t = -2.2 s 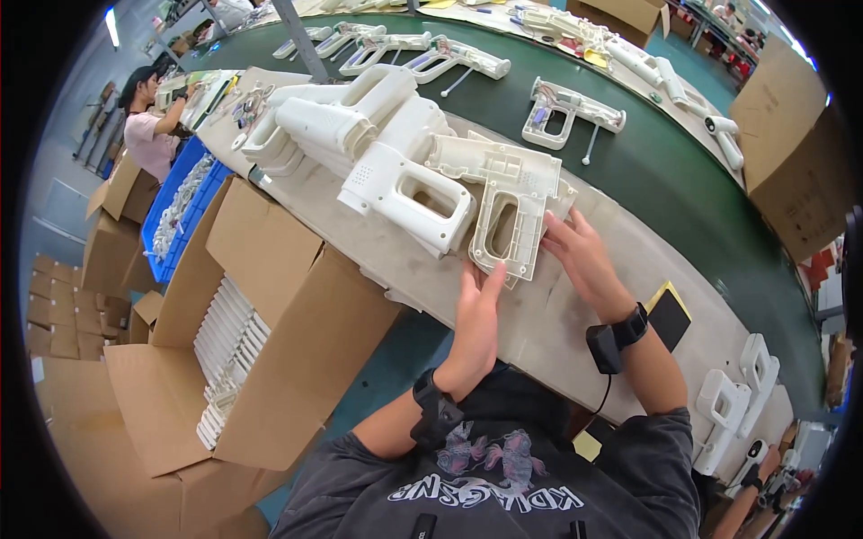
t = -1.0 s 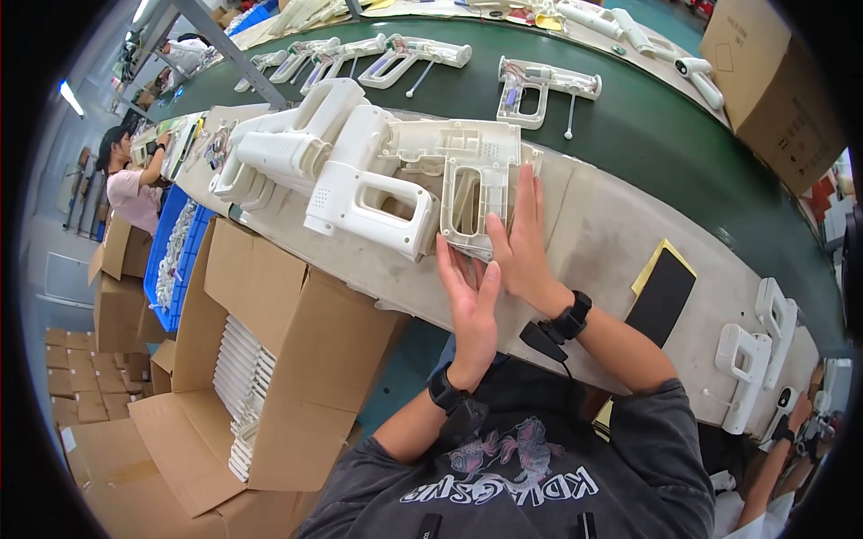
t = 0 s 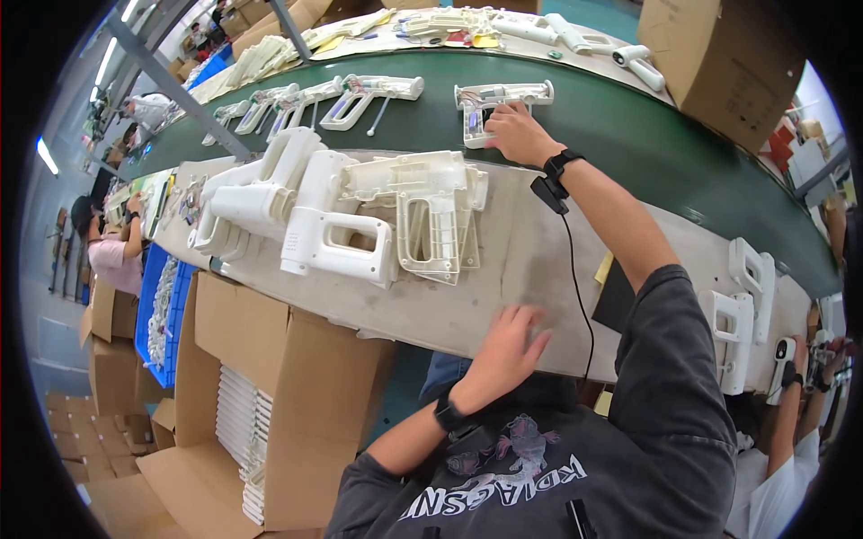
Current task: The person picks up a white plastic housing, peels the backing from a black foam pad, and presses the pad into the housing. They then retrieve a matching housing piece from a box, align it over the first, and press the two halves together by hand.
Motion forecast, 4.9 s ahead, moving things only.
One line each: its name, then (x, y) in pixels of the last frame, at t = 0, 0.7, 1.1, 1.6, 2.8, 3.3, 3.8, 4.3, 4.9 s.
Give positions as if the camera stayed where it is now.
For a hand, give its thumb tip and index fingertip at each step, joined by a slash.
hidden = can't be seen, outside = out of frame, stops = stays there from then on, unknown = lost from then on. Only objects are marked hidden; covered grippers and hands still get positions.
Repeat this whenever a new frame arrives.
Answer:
white housing half with motor and wires: (496, 100) (665, 159) (634, 194) (575, 224) stops
black foam pad sheet with yellow backing: (614, 296) (636, 276) (594, 333) (522, 324) (541, 339) (505, 335) (530, 337) (518, 332) (505, 333)
small black foam pad: hidden hidden hidden hidden hidden (524, 342) (586, 212) (574, 216) (582, 216)
left hand: (547, 336)/(543, 310) (628, 281)/(610, 223) (578, 343)/(568, 310) (500, 351)/(498, 315) (535, 381)/(521, 358) (524, 373)/(518, 355) (515, 356)/(515, 342) (510, 336)/(510, 320) (514, 350)/(512, 330)
right hand: (486, 145)/(490, 135) (650, 223)/(655, 208) (615, 267)/(624, 251) (564, 308)/(564, 290) (539, 327)/(537, 324) (533, 354)/(523, 332) (586, 228)/(586, 212) (586, 241)/(582, 220) (538, 342)/(527, 314)

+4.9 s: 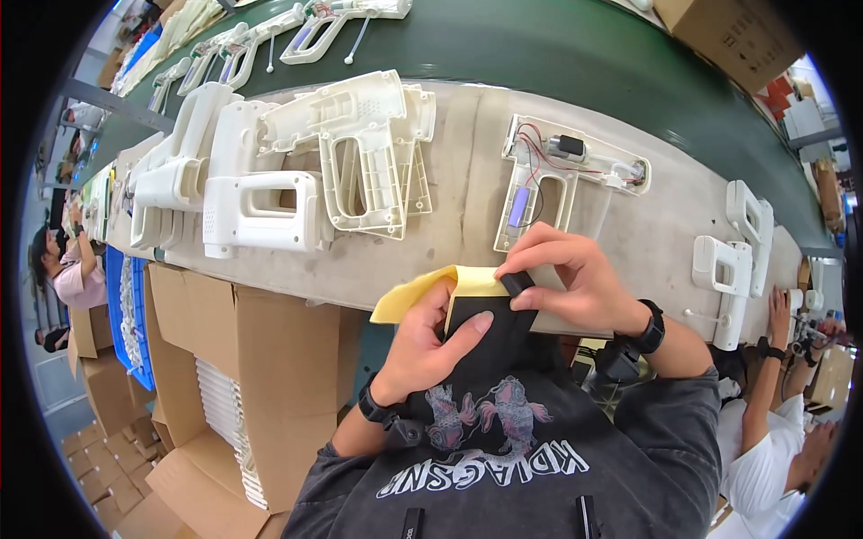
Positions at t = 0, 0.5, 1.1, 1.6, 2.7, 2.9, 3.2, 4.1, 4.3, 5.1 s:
white housing cover half: (348, 124) (348, 124) (348, 124) (348, 124) (489, 141) (478, 122) (523, 127) (570, 153) (571, 153) (681, 147)
white housing half with motor and wires: (564, 162) (564, 162) (564, 162) (564, 162) (564, 162) (564, 162) (564, 162) (564, 172) (565, 172) (663, 158)
black foam pad sheet with yellow backing: (472, 310) (481, 324) (483, 328) (457, 292) (455, 302) stops
small black foam pad: (516, 283) (535, 211) (521, 206) (521, 204) hidden hidden hidden hidden hidden hidden
left hand: (488, 318)/(485, 290) (472, 330)/(476, 293) (478, 335)/(480, 303) (453, 289)/(444, 262) (533, 304)/(432, 131) (457, 325)/(451, 130) (452, 236)/(504, 128) (534, 158)/(534, 110) (530, 156)/(534, 112) (423, 322)/(369, 279)
right hand: (516, 309)/(501, 274) (543, 223)/(534, 198) (540, 209)/(516, 204) (451, 126)/(406, 88) (559, 184)/(489, 7) (586, 187)/(595, 0) (611, 192)/(629, 91) (621, 194)/(621, 141) (619, 189)/(621, 138) (722, 219)/(705, 206)

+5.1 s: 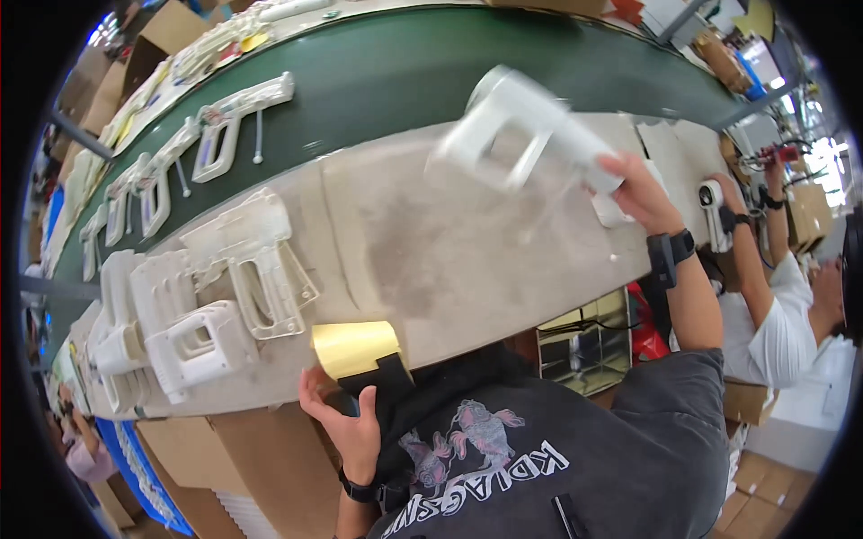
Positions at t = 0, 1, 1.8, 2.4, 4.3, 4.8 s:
white housing half with motor and wires: (240, 110) (240, 110) (265, 97) (408, 198) (423, 237) (423, 237)
black foam pad sheet with yellow backing: (364, 361) (396, 330) (388, 379) (339, 365) (353, 352) (332, 398)
left hand: (366, 386)/(304, 368) (400, 336)/(392, 305) (382, 389)/(376, 355) (327, 372)/(310, 326) (378, 364)/(331, 324) (384, 401)/(323, 384)
right hand: (606, 157)/(586, 154) (614, 142)/(608, 133) (269, 146)/(264, 135) (429, 302)/(428, 295) (418, 363)/(384, 338) (403, 382)/(364, 357)

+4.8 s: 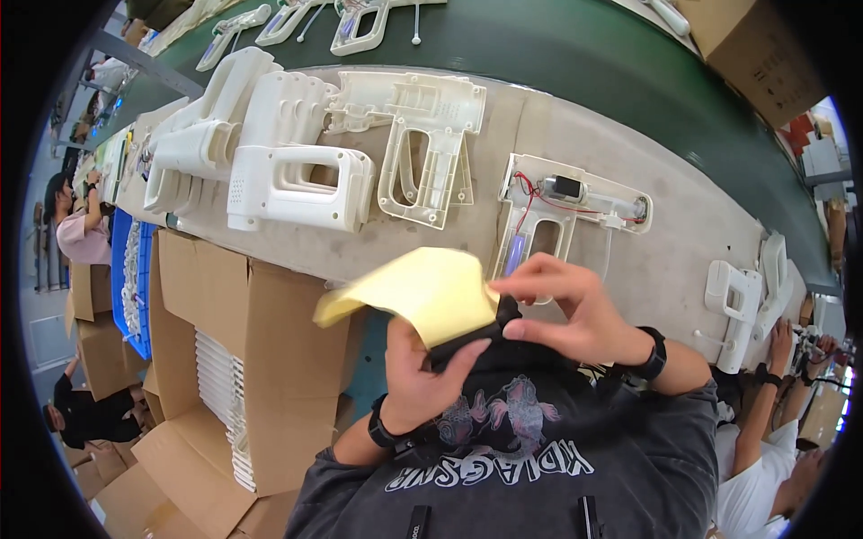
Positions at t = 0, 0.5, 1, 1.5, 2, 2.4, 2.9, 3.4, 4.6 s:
white housing cover half: (421, 115) (421, 115) (421, 115) (438, 92) (549, 122) (568, 185) (568, 188) (560, 196) (600, 209)
white housing half with motor and wires: (566, 202) (566, 202) (566, 202) (566, 202) (566, 202) (566, 202) (568, 210) (559, 215) (589, 227)
black foam pad sheet with yellow backing: (438, 313) (441, 312) (443, 331) (448, 337) (494, 352) (444, 348) (455, 260) (462, 268) (393, 342)
small black foam pad: (507, 310) (517, 255) (514, 257) (514, 257) hidden hidden hidden hidden hidden
left hand: (478, 341)/(431, 294) (438, 322)/(412, 270) (410, 311)/(397, 270) (443, 275)/(388, 207) (461, 245)/(480, 240) (458, 256)/(472, 236) (506, 182)/(489, 140) (503, 196)/(492, 150) (419, 241)/(440, 215)
right hand: (511, 333)/(494, 289) (523, 277)/(521, 242) (492, 153)/(471, 136) (500, 121)/(489, 100) (640, 173)/(654, 85) (638, 236)/(648, 181) (638, 233)/(648, 188) (628, 233)/(633, 181) (677, 234)/(671, 208)

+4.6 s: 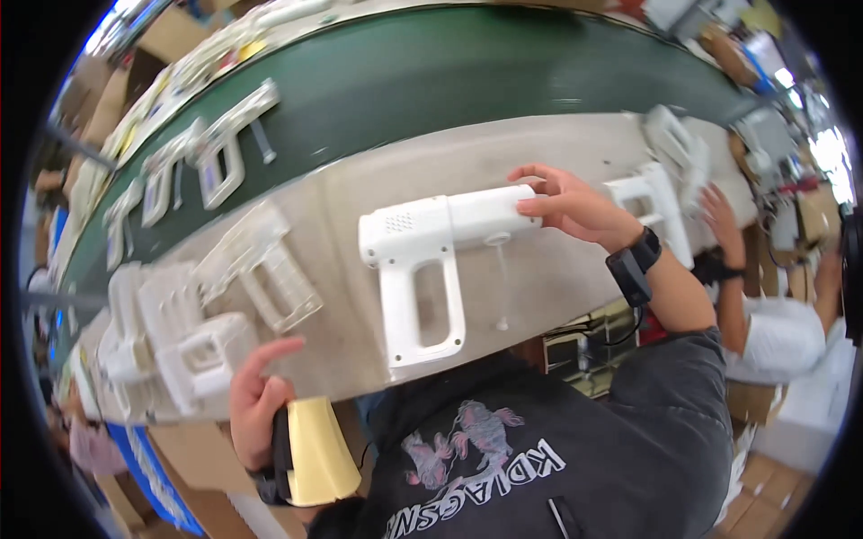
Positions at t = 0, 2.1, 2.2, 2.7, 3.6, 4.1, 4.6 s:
white housing half with motor and wires: (232, 132) (315, 95) (375, 132) (416, 210) (387, 240) stops
black foam pad sheet with yellow backing: (313, 451) (367, 375) (342, 387) (326, 348) (364, 337) (367, 351) (368, 363)
small black foam pad: hidden hidden hidden hidden hidden (370, 342) (398, 208)
left hand: (285, 372)/(295, 339) (326, 378)/(297, 331) (301, 377)/(296, 352) (313, 346)/(274, 298) (375, 365)/(355, 339) (380, 394)/(368, 365) (358, 399)/(344, 365)
right hand: (526, 202)/(513, 176) (344, 156)/(339, 146) (408, 234)/(402, 220) (439, 310)/(427, 305) (397, 314)/(367, 291) (404, 329)/(374, 317) (412, 215)/(401, 196)

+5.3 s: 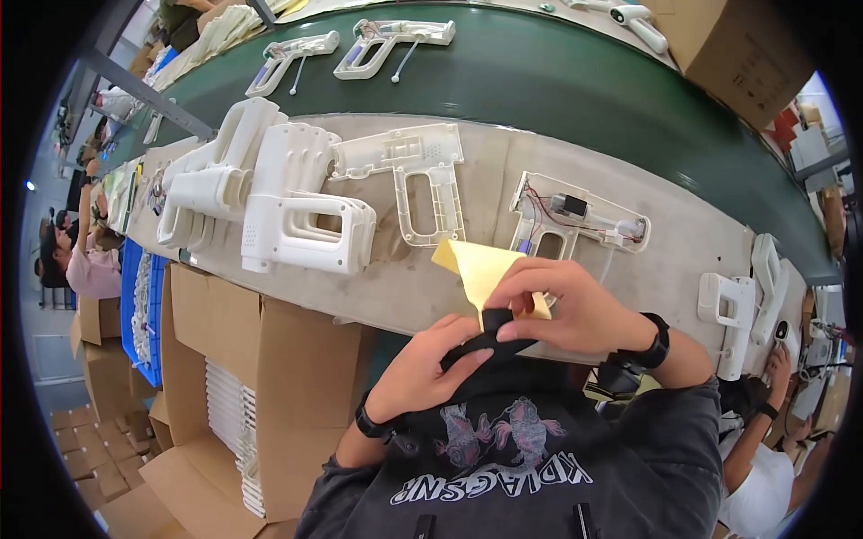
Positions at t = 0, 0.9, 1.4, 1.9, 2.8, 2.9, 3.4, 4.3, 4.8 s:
white housing cover half: (411, 159) (411, 159) (411, 159) (411, 155) (459, 121) (450, 169) (582, 203) (534, 171) (552, 195)
black foam pad sheet with yellow backing: (488, 317) (420, 323) (522, 343) (411, 417) (445, 379) (436, 391) (468, 347) (445, 319) (448, 324)
small black foam pad: (496, 319) (521, 260) (522, 257) stops
left hand: (485, 359)/(489, 331) (387, 337)/(378, 281) (482, 363)/(499, 297) (416, 396)/(421, 395) (502, 283)/(486, 258) (478, 302)/(482, 249) (511, 267)/(526, 243) (478, 241)/(489, 239) (491, 252)/(500, 255)
right hand: (508, 338)/(491, 308) (541, 262)/(517, 252) (587, 253)/(566, 224) (479, 166)/(466, 153) (498, 237)/(458, 211) (545, 209)/(501, 153) (641, 251)/(653, 194) (621, 230)/(645, 178) (600, 240)/(632, 186)

